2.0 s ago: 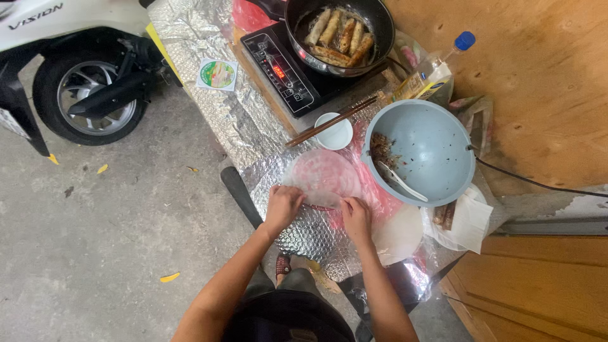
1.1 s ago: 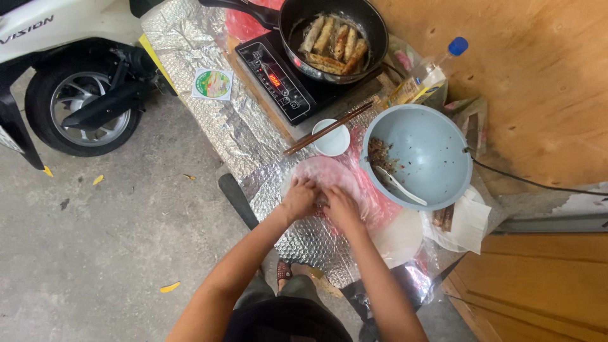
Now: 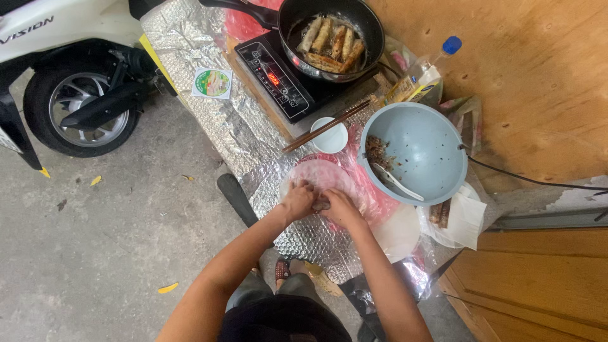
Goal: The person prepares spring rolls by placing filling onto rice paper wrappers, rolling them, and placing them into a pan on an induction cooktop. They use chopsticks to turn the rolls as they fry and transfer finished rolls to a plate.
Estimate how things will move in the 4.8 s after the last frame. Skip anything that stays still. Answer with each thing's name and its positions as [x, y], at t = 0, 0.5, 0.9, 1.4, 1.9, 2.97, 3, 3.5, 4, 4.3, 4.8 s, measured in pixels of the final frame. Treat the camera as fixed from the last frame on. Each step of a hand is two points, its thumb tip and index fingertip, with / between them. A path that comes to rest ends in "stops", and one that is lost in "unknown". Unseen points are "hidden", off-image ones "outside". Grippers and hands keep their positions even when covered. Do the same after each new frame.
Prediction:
left hand: [316, 211]/[316, 194] [309, 211]/[312, 196] [307, 203]/[308, 195] [311, 207]/[314, 199] [321, 211]/[324, 190] [330, 216]/[335, 200] [330, 216]/[335, 199] [326, 200]/[331, 196] [284, 195]/[287, 201] [288, 194]/[286, 199] [295, 206]/[292, 193]
right hand: [321, 212]/[322, 196] [320, 214]/[324, 203] [324, 209]/[326, 203] [321, 211]/[324, 193] [352, 204]/[348, 207] [338, 207]/[339, 205] [337, 207]/[338, 204] [332, 215]/[334, 206] [330, 217]/[335, 203] [330, 217]/[333, 202] [329, 220]/[327, 203]

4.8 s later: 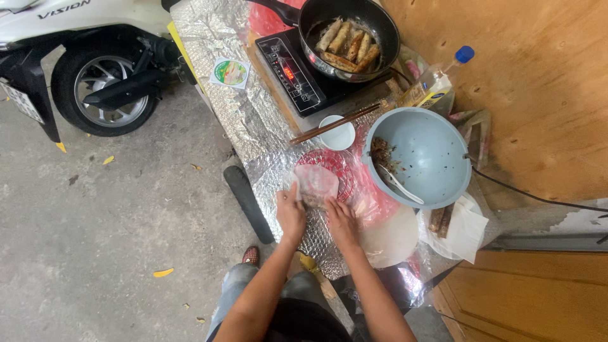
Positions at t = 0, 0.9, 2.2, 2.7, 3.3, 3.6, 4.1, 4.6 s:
white rice paper spring roll: [315, 189] [318, 190] [319, 180] [318, 176] [298, 160] [263, 128] [260, 129] [291, 129]
left hand: [298, 197]/[296, 184] [305, 188]/[309, 187] [302, 185]/[304, 178] [308, 180]/[308, 170] [286, 158]/[290, 155] [251, 117]/[263, 122] [253, 120]/[262, 120] [271, 123]/[280, 113]
right hand: [329, 215]/[329, 198] [332, 196]/[330, 191] [339, 190]/[334, 184] [327, 188]/[329, 175] [314, 159]/[310, 150] [267, 140]/[267, 118] [271, 132]/[270, 123] [308, 131]/[300, 130]

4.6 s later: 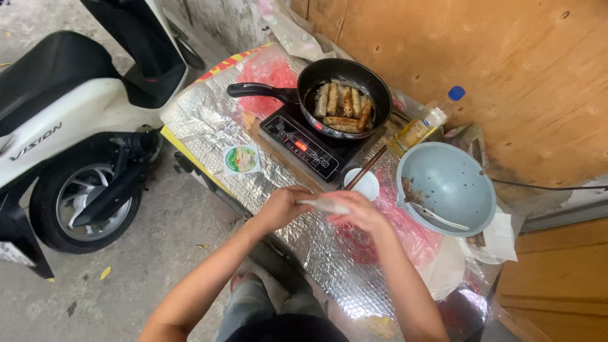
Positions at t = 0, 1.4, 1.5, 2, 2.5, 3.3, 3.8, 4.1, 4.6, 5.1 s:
white rice paper spring roll: [325, 205] [319, 96] [320, 95] [319, 105] stops
pair of long wooden chopsticks: [367, 167] [381, 116] [377, 116] [364, 124] [362, 121] [387, 128] [392, 136] [410, 161] [529, 266] [539, 283]
dark golden fried spring roll: [365, 114] [365, 114] [365, 114] [365, 114] [365, 114] [365, 114] [371, 112] [370, 116] [454, 191] [480, 235]
left hand: [311, 209]/[315, 197] [308, 91]/[312, 87] [310, 92]/[313, 88] [315, 90]/[319, 92] [303, 72]/[309, 67] [282, 88]/[290, 82] [299, 109]/[307, 104] [334, 130]/[341, 124] [458, 224]/[466, 219] [470, 267]/[477, 264]
right hand: [336, 199]/[326, 199] [379, 117]/[374, 118] [371, 119]/[370, 114] [369, 123]/[368, 120] [366, 118]/[365, 117] [393, 127]/[392, 124] [398, 138]/[402, 136] [420, 162]/[419, 160] [538, 267]/[529, 258] [539, 278]/[533, 274]

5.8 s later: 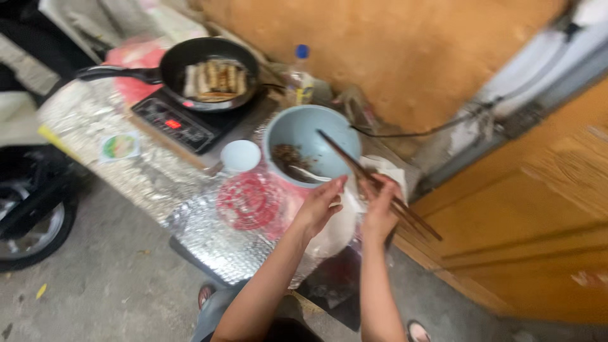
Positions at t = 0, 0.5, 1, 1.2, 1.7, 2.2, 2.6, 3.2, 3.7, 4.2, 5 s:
pair of long wooden chopsticks: [378, 185] [251, 119] [248, 89] [254, 94] [290, 99] [275, 102] [259, 83] [253, 95] [267, 96] [263, 86] [241, 84]
browned fried spring roll: [217, 96] [217, 96] [217, 96] [227, 90] [234, 95] stops
brown speckled fried spring roll: [221, 77] [221, 77] [221, 77] [221, 77] [232, 67] [186, 41] [186, 41] [186, 41] [213, 57] [223, 66] [223, 66]
pale fried spring roll: [232, 78] [232, 78] [232, 78] [232, 78] [232, 78] [232, 78] [232, 78] [232, 78] [232, 78] [232, 66] [232, 64]
left hand: [335, 184]/[345, 184] [220, 131]/[230, 125] [183, 105]/[192, 103] [179, 100]/[189, 98] [173, 98]/[180, 95] [173, 99]/[180, 95] [172, 104]/[178, 100] [170, 103]/[177, 99] [174, 104]/[181, 101] [173, 104]/[180, 101] [185, 108]/[192, 105]
right hand: [392, 186]/[378, 180] [262, 118]/[257, 125] [250, 84]/[253, 86] [255, 86]/[257, 88] [304, 97]/[307, 98] [288, 97]/[290, 98] [265, 76]/[267, 76] [257, 89]/[261, 85] [274, 89]/[278, 87] [268, 77]/[271, 77] [240, 79]/[242, 73]

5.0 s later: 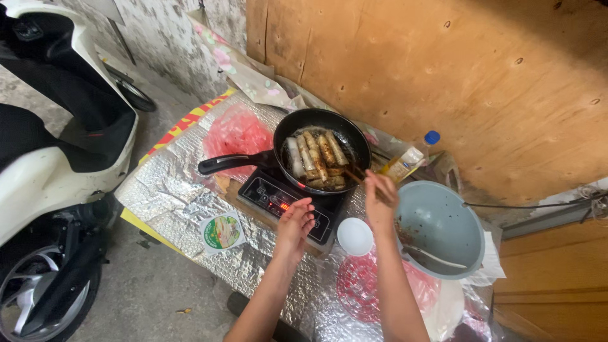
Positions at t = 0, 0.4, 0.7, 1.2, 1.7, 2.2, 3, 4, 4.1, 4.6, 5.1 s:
pair of long wooden chopsticks: [369, 184] [380, 179] [390, 176] [378, 182] [375, 183] [369, 194] [368, 205] [364, 205] [365, 205] [455, 256] [508, 288]
golden fried spring roll: hidden hidden hidden hidden hidden [329, 174] [329, 166] [326, 166] [327, 165] [424, 192] [473, 245]
left hand: [306, 207]/[310, 201] [309, 209]/[313, 203] [309, 210]/[314, 205] [303, 214]/[308, 209] [301, 213]/[307, 208] [304, 209]/[308, 204] [300, 213]/[303, 207] [297, 220]/[300, 213] [301, 221]/[304, 213] [400, 249]/[401, 245] [467, 295]/[470, 291]
right hand: [369, 179]/[369, 172] [395, 172]/[392, 167] [405, 171]/[402, 164] [389, 175]/[388, 168] [381, 180]/[379, 175] [376, 187]/[372, 181] [380, 205]/[379, 200] [378, 204]/[374, 199] [381, 206]/[378, 201] [486, 282]/[482, 276] [529, 298]/[526, 297]

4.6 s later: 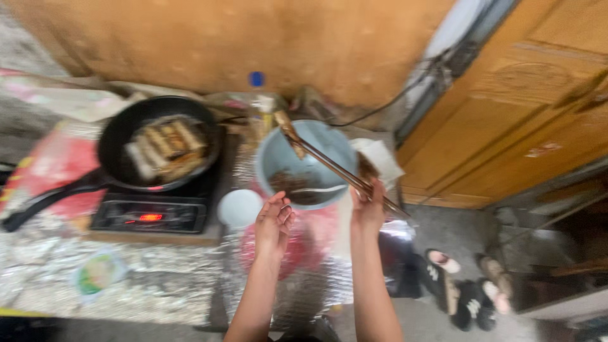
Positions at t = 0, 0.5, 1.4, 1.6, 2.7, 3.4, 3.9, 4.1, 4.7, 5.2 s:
pair of long wooden chopsticks: [347, 176] [421, 175] [416, 164] [342, 163] [225, 127] [204, 140] [257, 125] [277, 123] [264, 123] [218, 131]
golden fried spring roll: [290, 133] [377, 153] [398, 156] hidden hidden hidden hidden hidden hidden hidden
browned fried spring roll: [181, 163] [181, 163] [181, 163] [181, 163] [183, 169] [184, 170] [204, 147] [218, 144] [207, 152] [195, 155]
left hand: [280, 201]/[281, 196] [364, 206]/[366, 201] [359, 200]/[361, 194] [303, 202]/[305, 195] [145, 205]/[148, 197] [134, 213]/[135, 206] [129, 215]/[131, 207] [127, 215]/[129, 208] [127, 215]/[129, 208] [123, 218]/[124, 210]
right hand: [380, 185]/[376, 181] [440, 174]/[438, 174] [429, 163]/[422, 161] [355, 163]/[349, 161] [226, 112]/[225, 107] [184, 146]/[179, 143] [272, 109]/[270, 106] [295, 110]/[295, 107] [272, 106]/[272, 103] [218, 115]/[218, 110]

